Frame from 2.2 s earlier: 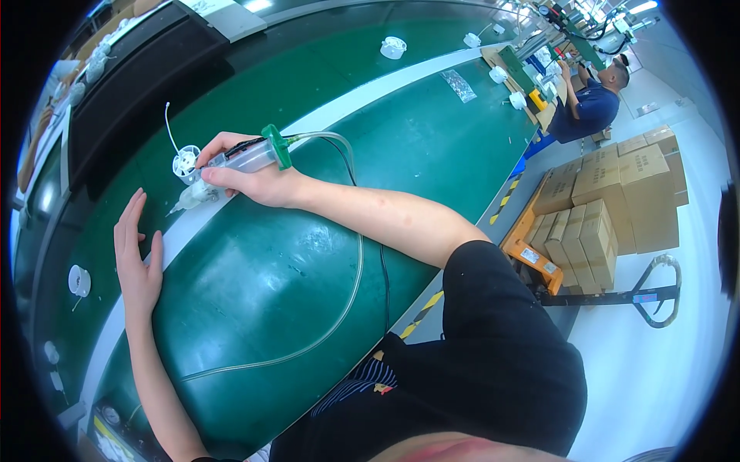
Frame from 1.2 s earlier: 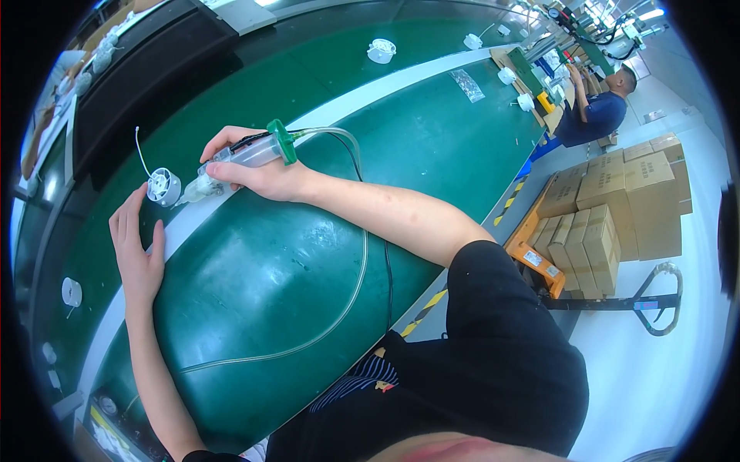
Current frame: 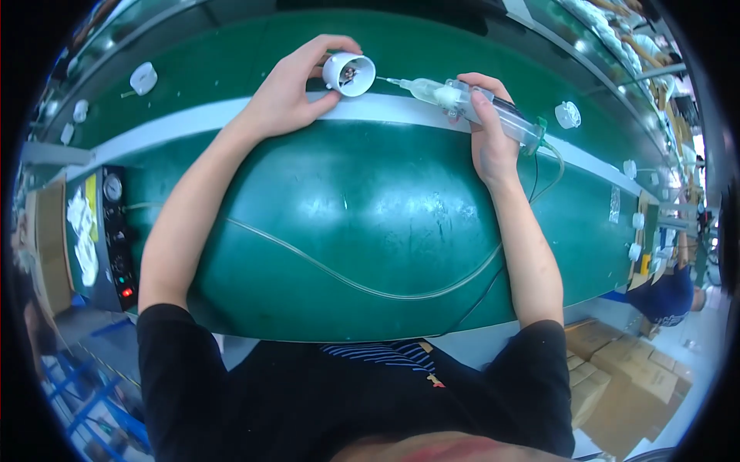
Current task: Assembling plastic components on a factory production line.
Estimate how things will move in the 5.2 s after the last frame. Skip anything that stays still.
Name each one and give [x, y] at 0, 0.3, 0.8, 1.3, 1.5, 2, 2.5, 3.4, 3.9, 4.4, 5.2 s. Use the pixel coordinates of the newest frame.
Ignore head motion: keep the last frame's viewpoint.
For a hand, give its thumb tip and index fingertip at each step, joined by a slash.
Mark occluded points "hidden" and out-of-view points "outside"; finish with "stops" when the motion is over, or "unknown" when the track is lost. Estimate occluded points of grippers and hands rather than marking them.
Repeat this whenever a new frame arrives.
clear glue dispenser syringe with hose: [474, 106] [478, 111] [484, 114] [481, 114] [480, 114] [532, 101] [486, 97] [482, 94] [483, 99] [477, 108] [472, 110]
white round plastic housing with wire: [349, 74] [369, 86] [374, 89] [368, 90] [367, 91] [332, 29] [206, 54] stops
white round plastic housing with wire: [567, 114] [567, 114] [567, 114] [567, 114] [567, 114] [567, 114] [567, 114] [310, 23] [375, 71] [379, 80] [379, 82]
left hand: [338, 89]/[358, 49] [358, 99]/[384, 64] [368, 101]/[391, 67] [366, 102]/[389, 67] [367, 103]/[389, 67] [339, 59]/[341, 7] [345, 67]/[343, 20] [316, 42]/[299, 8] [355, 93]/[375, 48] [359, 104]/[379, 60] [360, 106]/[378, 60]
right hand: [469, 96]/[458, 80] [464, 106]/[463, 83] [468, 108]/[470, 85] [466, 107]/[468, 86] [466, 109]/[468, 86] [537, 96]/[532, 79] [512, 86]/[471, 69] [499, 84]/[470, 77] [488, 90]/[475, 70] [462, 108]/[463, 83] [454, 111]/[458, 83]

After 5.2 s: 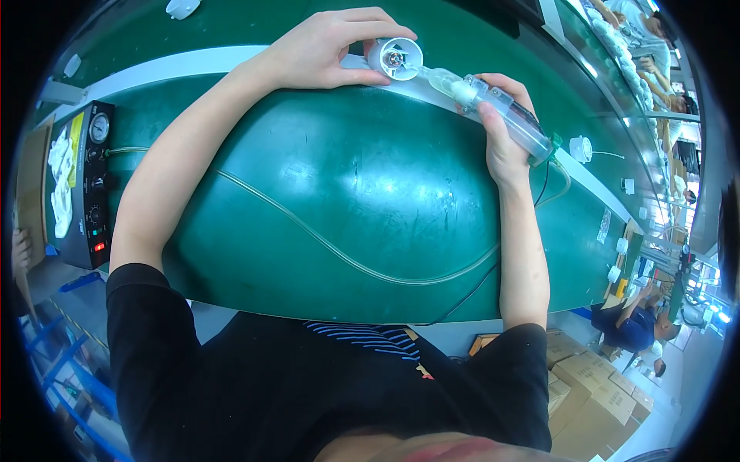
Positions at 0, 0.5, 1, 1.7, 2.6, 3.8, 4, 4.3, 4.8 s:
clear glue dispenser syringe with hose: [491, 107] [497, 104] [494, 107] [491, 105] [555, 110] [525, 92] stops
white round plastic housing with wire: [397, 59] [384, 32] outside [374, 23] outside stops
white round plastic housing with wire: [580, 148] [580, 148] [580, 148] [580, 148] [542, 113] [392, 3] outside [378, 21] [370, 32]
left hand: [381, 78]/[411, 36] [378, 56]/[397, 20] [359, 17]/outside [372, 40]/[386, 1] [363, 22]/outside [368, 20]/outside [357, 7]/outside [367, 11]/[373, 7] [365, 16]/[365, 10]
right hand: [474, 104]/[483, 78] [494, 99]/[492, 76] [495, 96]/[488, 75] [491, 93]/[484, 74] [584, 117]/[558, 89] [568, 101]/[513, 77] [567, 99]/[512, 78] [566, 99]/[513, 80] [559, 92]/[513, 80]

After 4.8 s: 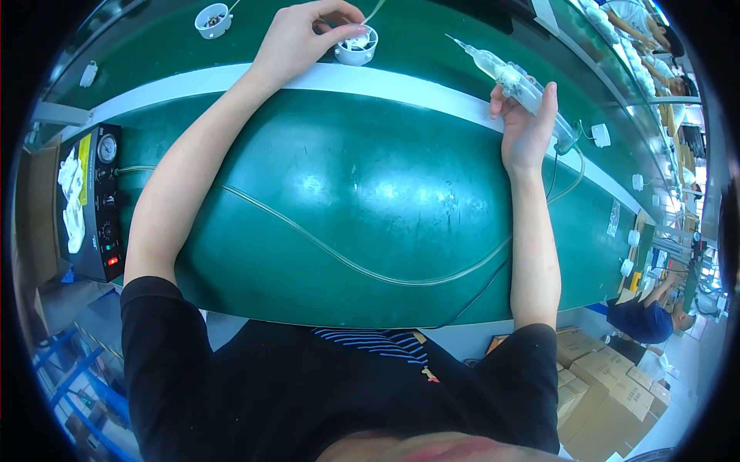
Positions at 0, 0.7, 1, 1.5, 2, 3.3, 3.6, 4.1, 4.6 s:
clear glue dispenser syringe with hose: [520, 89] [515, 86] [512, 89] [510, 89] [506, 91] [502, 95] [502, 96] [501, 97] [511, 97]
white round plastic housing with wire: [356, 44] [350, 39] [355, 49] [351, 44] [352, 39] [350, 34] [340, 37] [354, 31] [373, 37]
left hand: [354, 28]/[353, 22] [352, 27]/[351, 22] [365, 37]/[374, 28] [355, 29]/[368, 23] [354, 46]/[364, 26] [342, 41]/[345, 16] [347, 41]/[333, 20] [350, 45]/[343, 14] [356, 50]/[373, 8]
right hand: [552, 84]/[505, 77] [535, 80]/[502, 74] [530, 80]/[499, 75] [525, 80]/[497, 76] [518, 79]/[493, 74] [506, 77]/[482, 81] [506, 78]/[483, 83] [505, 79]/[482, 85] [521, 85]/[494, 68]

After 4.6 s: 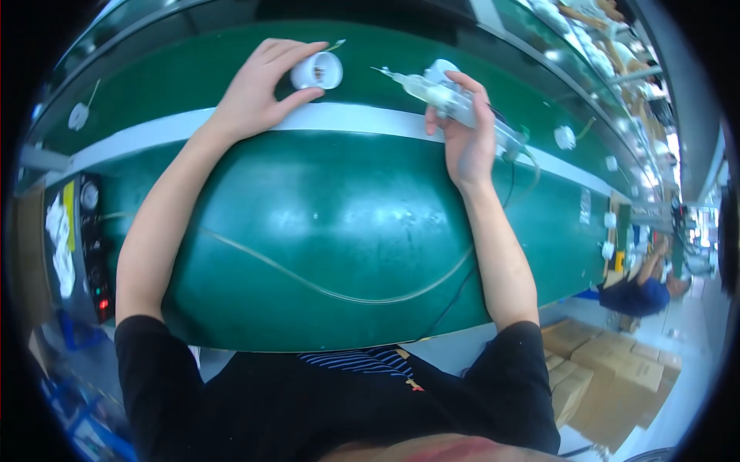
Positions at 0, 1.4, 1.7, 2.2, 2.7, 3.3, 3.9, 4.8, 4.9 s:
clear glue dispenser syringe with hose: [459, 106] [431, 117] [435, 112] [433, 116] [433, 116] [433, 119] [436, 120] [441, 116] [455, 107]
white round plastic housing with wire: [317, 72] [317, 100] [284, 56] [281, 62] [145, 86] stops
white round plastic housing with wire: [441, 72] [441, 72] [441, 72] [441, 72] [441, 72] [330, 80] [339, 95] [309, 53] [286, 49]
white round plastic housing with wire: [564, 137] [564, 137] [564, 137] [564, 137] [564, 137] [564, 137] [564, 137] [564, 137] [441, 79]
left hand: [308, 83]/[319, 41] [323, 113]/[338, 76] [292, 70]/[295, 36] [296, 76]/[295, 32] [317, 72]/[306, 22] [321, 98]/[327, 56] [330, 117]/[348, 73] [298, 72]/[299, 41] [283, 65]/[282, 40]
right hand: [466, 93]/[440, 81] [417, 114]/[418, 91] [438, 100]/[421, 84] [442, 100]/[417, 87] [441, 100]/[417, 88] [438, 104]/[419, 89] [420, 113]/[416, 91] [440, 105]/[433, 87] [462, 96]/[453, 80]

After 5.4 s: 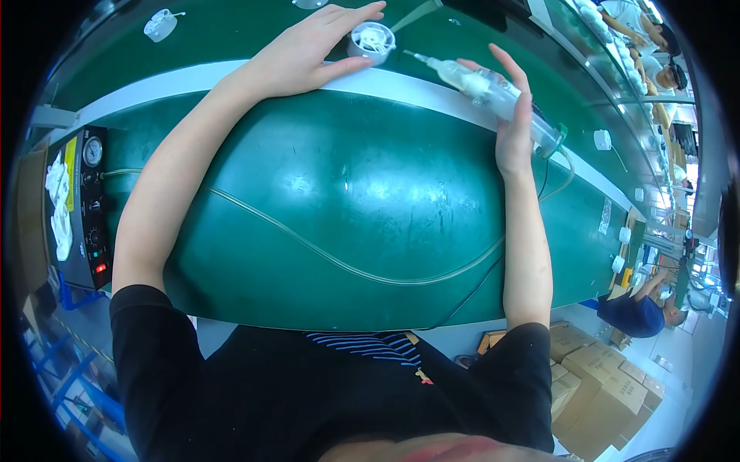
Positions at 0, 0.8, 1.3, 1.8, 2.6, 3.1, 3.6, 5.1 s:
clear glue dispenser syringe with hose: [499, 97] [490, 97] [489, 96] [489, 98] [486, 99] [489, 99] [504, 97] [481, 108]
white round plastic housing with wire: [371, 42] [353, 23] [338, 11] [345, 9] [332, 19] [343, 7] [361, 27] [378, 68]
left hand: [362, 61]/[382, 8] [336, 34]/[365, 6] [340, 29]/outside [345, 34]/outside [333, 34]/outside [345, 23]/outside [356, 55]/[365, 14] [374, 88]/[379, 58]
right hand: [523, 96]/[481, 57] [508, 90]/[472, 67] [499, 86]/[472, 69] [487, 86]/[469, 73] [491, 86]/[469, 71] [488, 87]/[470, 74] [523, 89]/[487, 69] [465, 101]/[459, 73]

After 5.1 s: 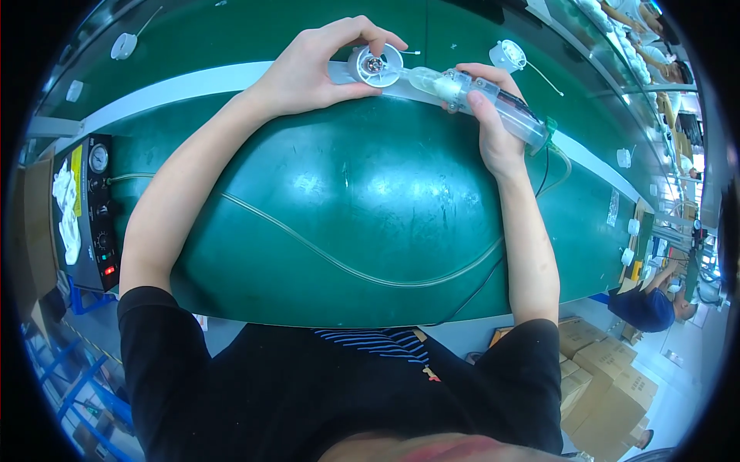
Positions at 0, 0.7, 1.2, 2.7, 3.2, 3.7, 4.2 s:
clear glue dispenser syringe with hose: [483, 102] [484, 99] [513, 85] [500, 87] stops
white round plastic housing with wire: [377, 65] [375, 63] hidden [169, 36] stops
white round plastic housing with wire: [508, 57] [508, 57] [508, 57] [393, 49] [377, 41] [355, 28] [350, 27]
left hand: [376, 85]/[378, 55] [374, 84]/[387, 56] [344, 17]/outside [377, 81]/[395, 42] [375, 62]/[395, 20] [352, 42]/[355, 3] [355, 37]/outside
right hand: [466, 94]/[460, 67] [468, 92]/[465, 68] [537, 78]/[505, 61] [546, 79]/[475, 61] [543, 77]/[475, 61] [532, 72]/[469, 59] [529, 72]/[467, 60]

